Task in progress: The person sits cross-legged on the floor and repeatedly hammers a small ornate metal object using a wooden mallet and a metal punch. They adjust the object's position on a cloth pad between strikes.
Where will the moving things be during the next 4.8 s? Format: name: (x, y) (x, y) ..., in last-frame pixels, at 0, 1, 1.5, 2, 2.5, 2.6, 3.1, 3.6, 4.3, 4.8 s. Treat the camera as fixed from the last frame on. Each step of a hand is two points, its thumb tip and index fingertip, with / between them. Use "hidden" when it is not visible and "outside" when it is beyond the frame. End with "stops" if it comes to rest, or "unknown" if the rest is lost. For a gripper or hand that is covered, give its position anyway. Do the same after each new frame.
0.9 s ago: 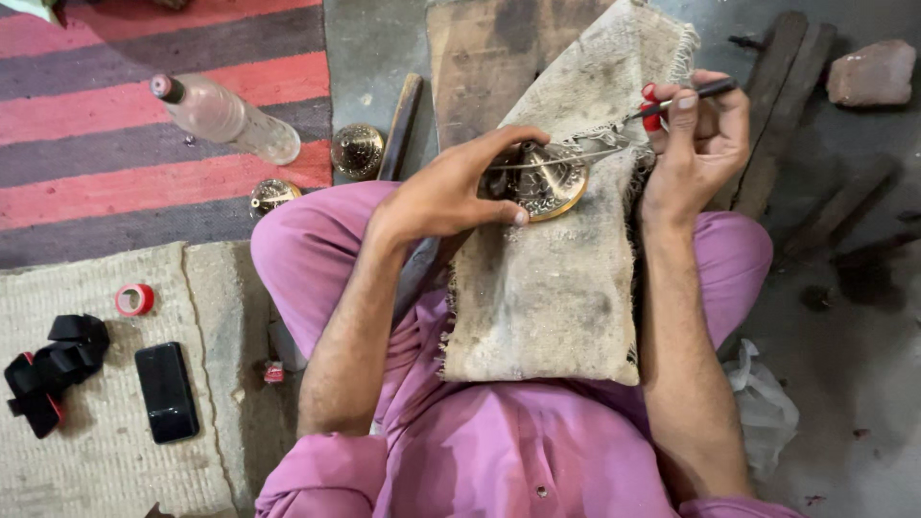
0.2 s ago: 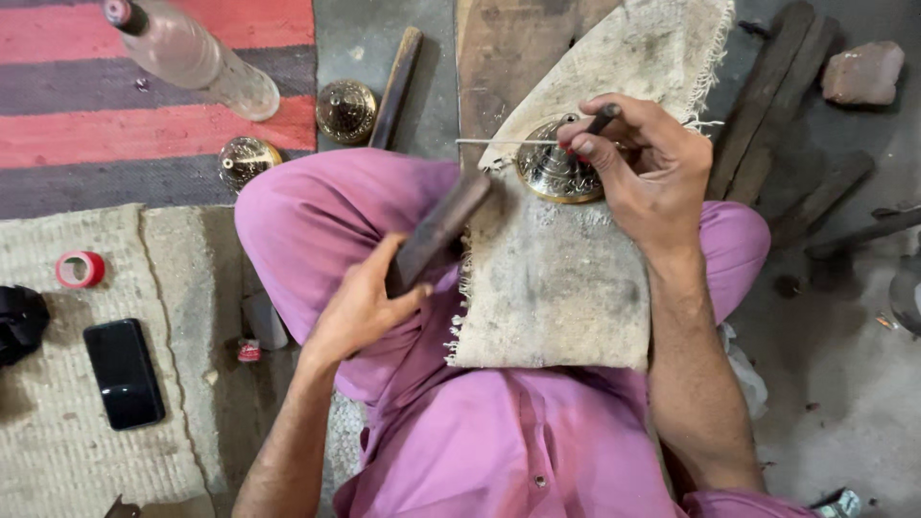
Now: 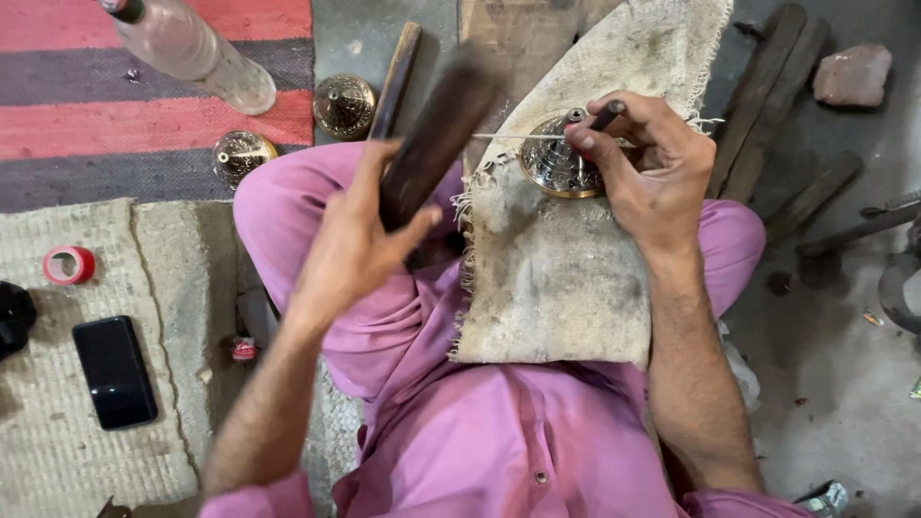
dark wooden mallet bar: (429, 148) (425, 92) (486, 74) (425, 68) (491, 65) (509, 51) (478, 81) (478, 65) (469, 63) (507, 58)
left hand: (433, 215)/(403, 155) (409, 88)/(480, 23) (426, 99)/(478, 16) (410, 68)/(478, 7) (431, 96)/(497, 3) (421, 75)/(501, 3) (421, 122)/(480, 18) (425, 96)/outside (434, 60)/(522, 4) (438, 67)/outside

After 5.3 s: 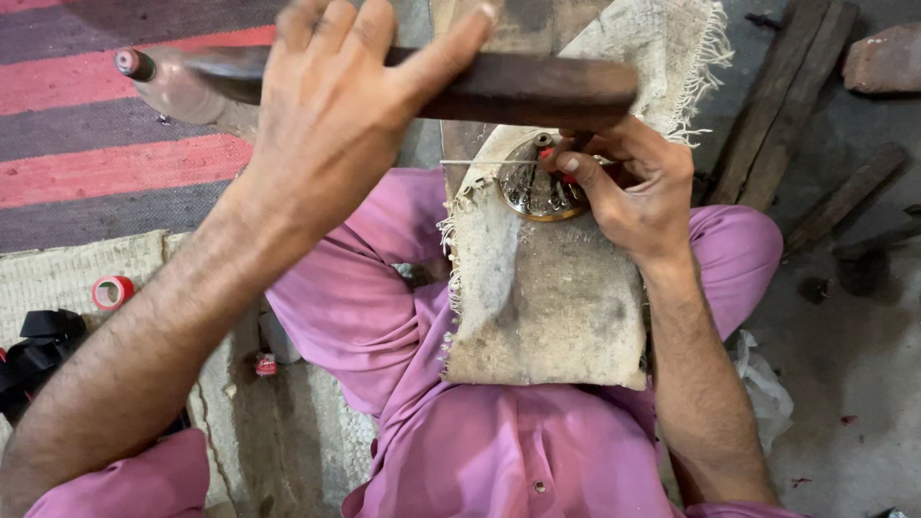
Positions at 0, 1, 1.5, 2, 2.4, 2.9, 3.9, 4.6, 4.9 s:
dark wooden mallet bar: (414, 83) (377, 80) (441, 73) (442, 75) (445, 67) (467, 62) (474, 40) (355, 52) (402, 173)
metal punch with red band: (570, 150) (579, 137) (577, 139) (576, 141) (575, 141) (575, 141) (580, 131) (584, 120) (711, 97)
left hand: (398, 78)/(478, 7) (382, 70)/(454, 19) (421, 110)/(455, 3) (405, 83)/(484, 12) (410, 77)/(490, 0) (414, 95)/outside (423, 89)/outside (385, 58)/(473, 7) (390, 216)/(400, 132)
right hand: (565, 156)/(568, 132) (571, 144)/(572, 119) (568, 152)/(572, 127) (568, 150)/(573, 120) (566, 151)/(572, 120) (566, 154)/(571, 121) (574, 140)/(578, 112) (585, 122)/(582, 104) (717, 86)/(717, 74)

